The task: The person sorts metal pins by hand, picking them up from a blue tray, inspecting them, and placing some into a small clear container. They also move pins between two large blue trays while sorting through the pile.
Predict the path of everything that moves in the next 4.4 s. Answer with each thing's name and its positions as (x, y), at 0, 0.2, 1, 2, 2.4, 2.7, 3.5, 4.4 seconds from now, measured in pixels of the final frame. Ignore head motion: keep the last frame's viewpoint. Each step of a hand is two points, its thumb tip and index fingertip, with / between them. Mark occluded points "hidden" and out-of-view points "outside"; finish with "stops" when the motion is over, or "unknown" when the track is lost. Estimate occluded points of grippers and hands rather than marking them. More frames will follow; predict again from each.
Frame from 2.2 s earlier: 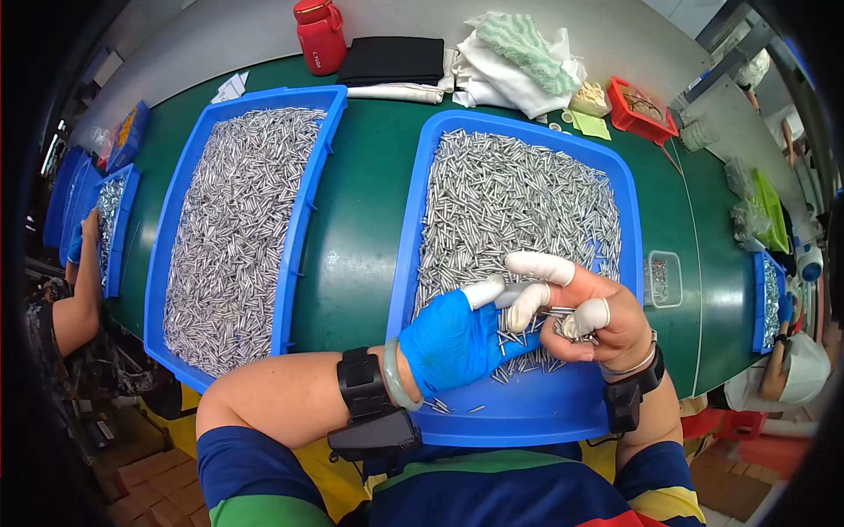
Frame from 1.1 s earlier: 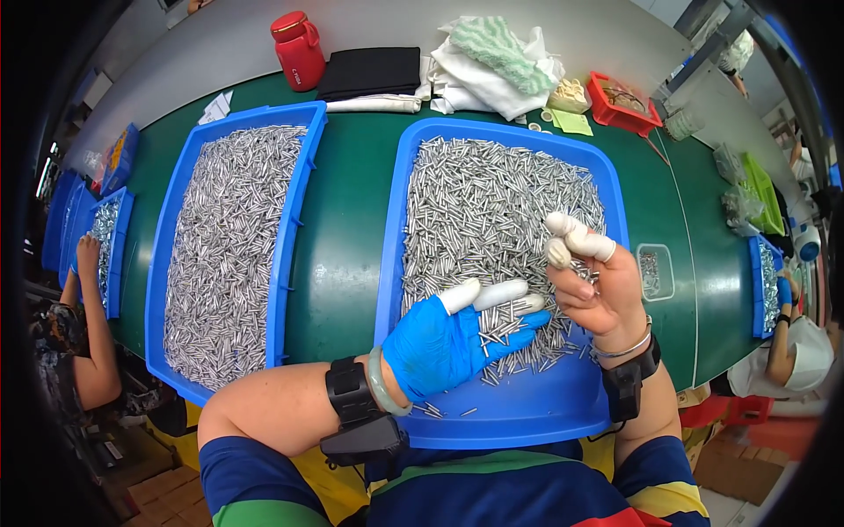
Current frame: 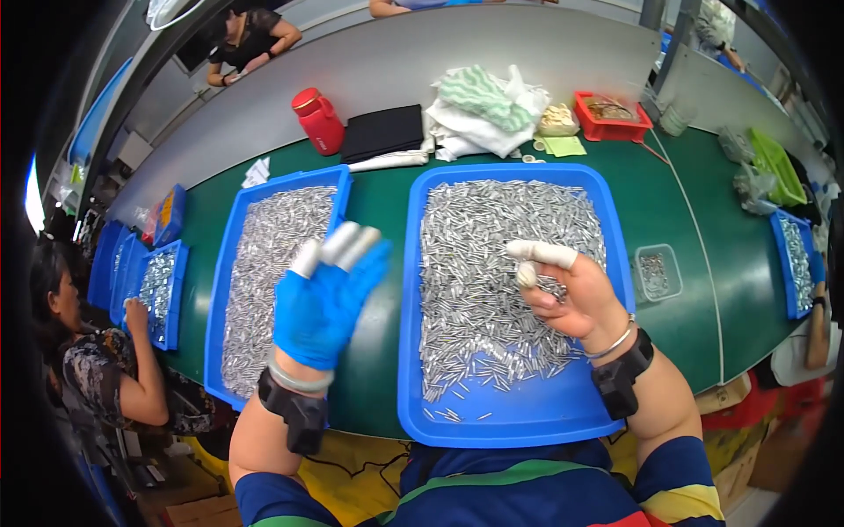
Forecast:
bunch of silver metal pins: (550, 286) (555, 283) (546, 283) (551, 289) (525, 323) (526, 320) stops
left hand: (313, 241)/(357, 227) (482, 286)/(518, 289) (500, 292)/(535, 293) (498, 292)/(530, 288) (499, 288)/(539, 288) (495, 283)/(540, 286) (485, 277)/(541, 288) (486, 281)/(532, 289)
right hand: (541, 250)/(510, 249) (554, 241)/(519, 240) (570, 228)/(525, 224) (582, 225)/(537, 219) (573, 234)/(538, 231) (536, 276)/(520, 270) (519, 318)/(520, 310) (675, 265)/(676, 262)

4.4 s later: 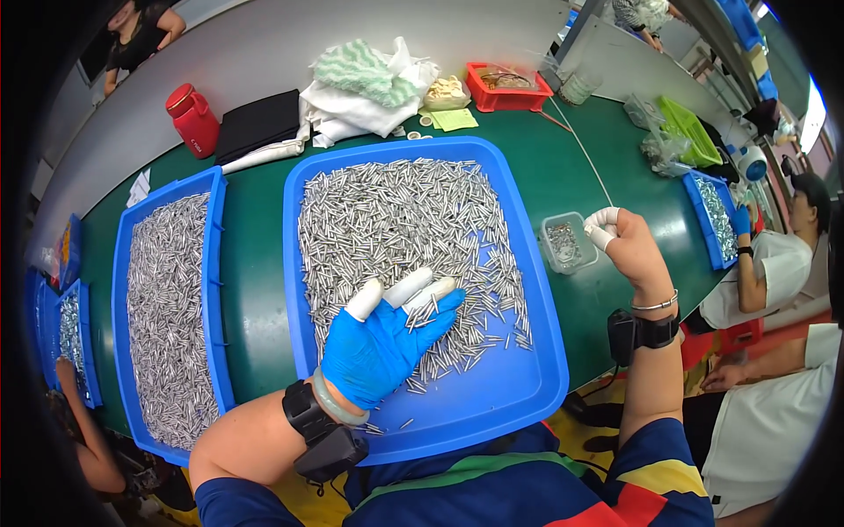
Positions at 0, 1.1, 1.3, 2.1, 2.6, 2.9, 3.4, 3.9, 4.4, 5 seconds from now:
bunch of silver metal pins: (422, 312) (420, 317) (417, 317) (426, 315) (418, 314) (433, 293) (431, 299) (419, 313) stops
left hand: (376, 279)/(430, 278) (381, 282)/(435, 275) (380, 280)/(434, 272) (382, 280)/(443, 280) (387, 287)/(434, 281) stops
right hand: (588, 234)/(589, 229) (439, 329)/(436, 319) (444, 330)/(437, 322) (581, 243)/(579, 235) (483, 191)/(443, 187) (483, 197)/(434, 200) (482, 203)/(420, 211) (475, 216)/(412, 222) (460, 240)/(387, 258) (461, 214)/(465, 176)

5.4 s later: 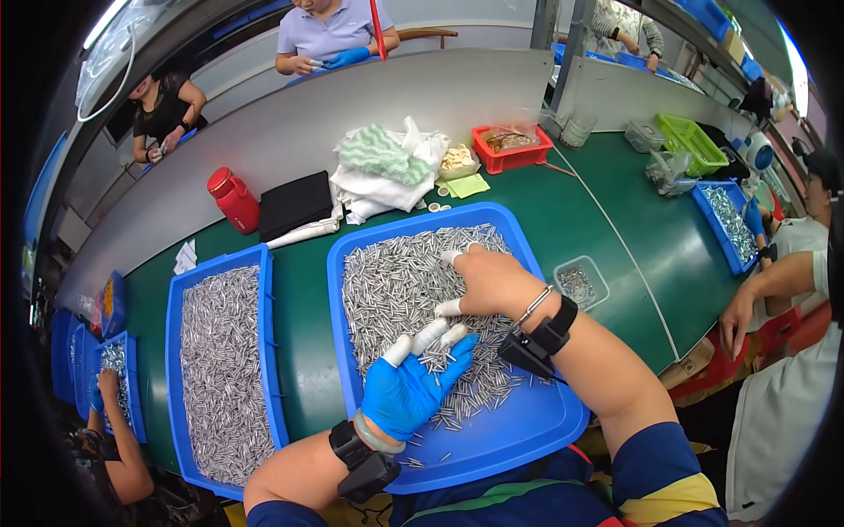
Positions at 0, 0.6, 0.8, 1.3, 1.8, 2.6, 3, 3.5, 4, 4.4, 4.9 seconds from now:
bunch of silver metal pins: (438, 353) (391, 324) (392, 324) (406, 335) (439, 351) (444, 355) stops
bunch of silver metal pins: hidden (463, 302) (462, 297) (476, 304) (466, 310) (466, 320) (466, 317) (464, 318) (462, 325) (450, 348) (445, 355)
left hand: (405, 334)/(443, 326) (355, 303)/(391, 287) (355, 305)/(392, 288) (375, 316)/(410, 304) (415, 330)/(443, 318) (419, 331)/(442, 324) (417, 332)/(441, 327) (420, 334)/(446, 325) stops
right hand: (454, 302)/(452, 262) (451, 317)/(446, 308) (469, 288)/(458, 285) (484, 249)/(436, 277) (486, 251)/(436, 273) (485, 261)/(439, 282) (489, 259)/(442, 280) (493, 256)/(439, 277) (495, 255)/(440, 274) (485, 268)/(424, 296) (475, 296)/(407, 327)

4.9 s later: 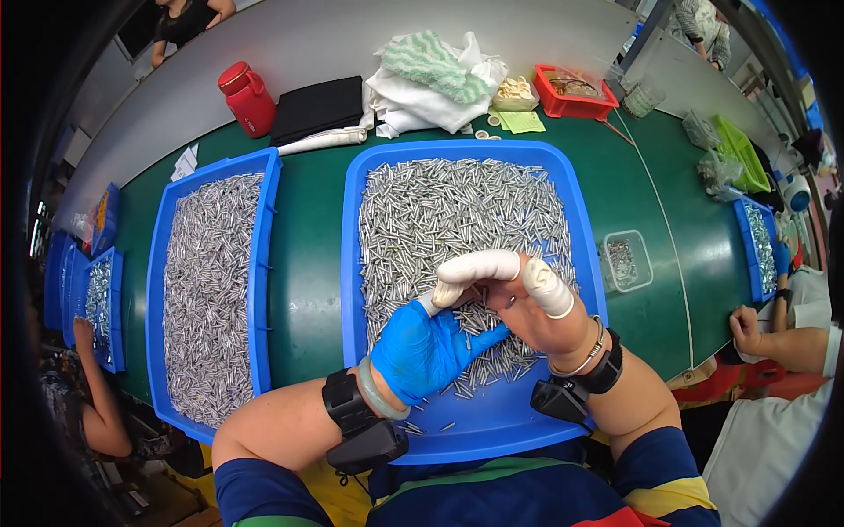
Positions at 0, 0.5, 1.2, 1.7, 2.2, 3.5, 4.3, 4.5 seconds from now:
bunch of silver metal pins: hidden hidden hidden hidden (500, 244) (515, 260) (525, 296) (520, 303)
left hand: (450, 281)/(480, 270) (440, 283)/(471, 273) (442, 280)/(490, 277) (429, 282)/(483, 271) (425, 278)/(477, 268) (420, 261)/(465, 255) (454, 277)/(491, 276) (451, 276)/(490, 275)
right hand: (544, 251)/(441, 273) (551, 294)/(426, 294) (501, 273)/(492, 223) (465, 314)/(470, 298) (514, 233)/(499, 234) (522, 219)/(511, 240) (517, 264)/(490, 290) (503, 277)/(480, 297)

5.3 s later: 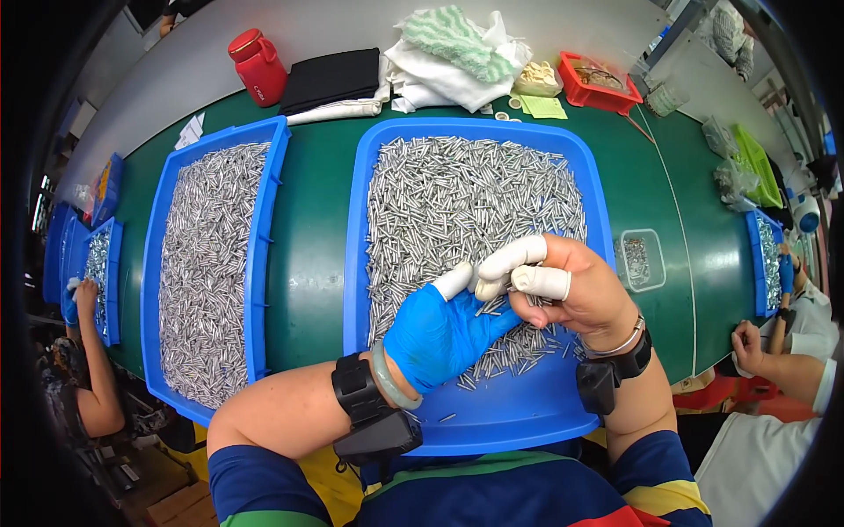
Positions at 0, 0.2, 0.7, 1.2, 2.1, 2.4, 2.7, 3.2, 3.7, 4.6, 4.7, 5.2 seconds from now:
bunch of silver metal pins: (530, 298) (532, 303) (537, 300) (532, 296) (528, 300) (524, 303) (501, 303) (486, 304) (486, 307) (488, 308) (485, 307) (521, 261)
right hand: (520, 277)/(486, 273) (520, 283)/(484, 277) (533, 286)/(494, 272) (532, 278)/(493, 259) (534, 278)/(490, 255) (533, 280)/(489, 255) (536, 273)/(496, 255) (503, 297)/(495, 285) (580, 274)/(578, 268) (564, 214)/(529, 195) (555, 213)/(518, 198) (563, 203)/(519, 200)

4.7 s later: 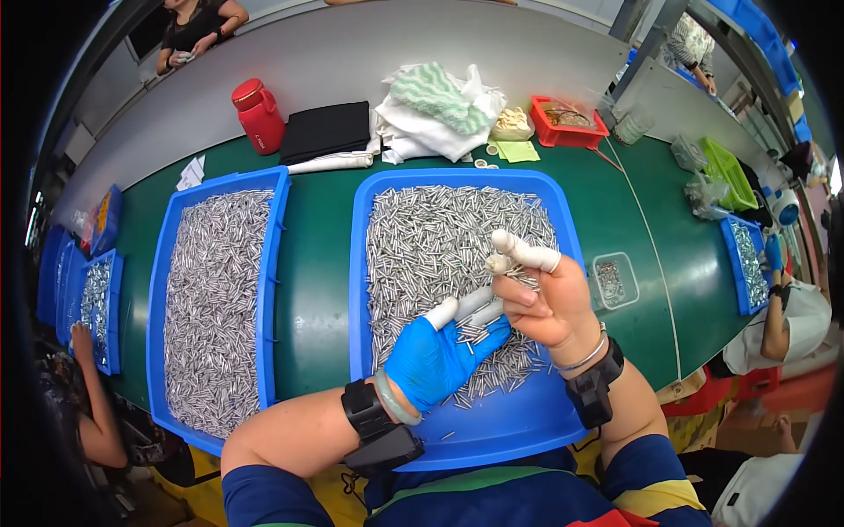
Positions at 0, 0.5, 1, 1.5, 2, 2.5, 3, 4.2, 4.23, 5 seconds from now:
bunch of silver metal pins: (473, 332) (502, 291) (498, 297) (489, 313) (483, 321) (477, 330) (475, 333) (218, 283) (203, 286) hidden
left hand: (454, 297)/(492, 293) (454, 299)/(484, 292) (453, 299)/(485, 292) (454, 298)/(484, 289) (455, 298)/(481, 289) (454, 298)/(486, 296) (447, 300)/(488, 294) (182, 269)/(217, 238) (168, 270)/(199, 241) (396, 266)/(426, 254)
right hand: (528, 248)/(496, 238) (535, 238)/(496, 239) (541, 238)/(495, 241) (550, 235)/(499, 241) (551, 248)/(493, 255) (548, 275)/(487, 291) (543, 328)/(461, 321) (438, 349)/(442, 278) (435, 347)/(440, 276) (471, 300)/(464, 291)

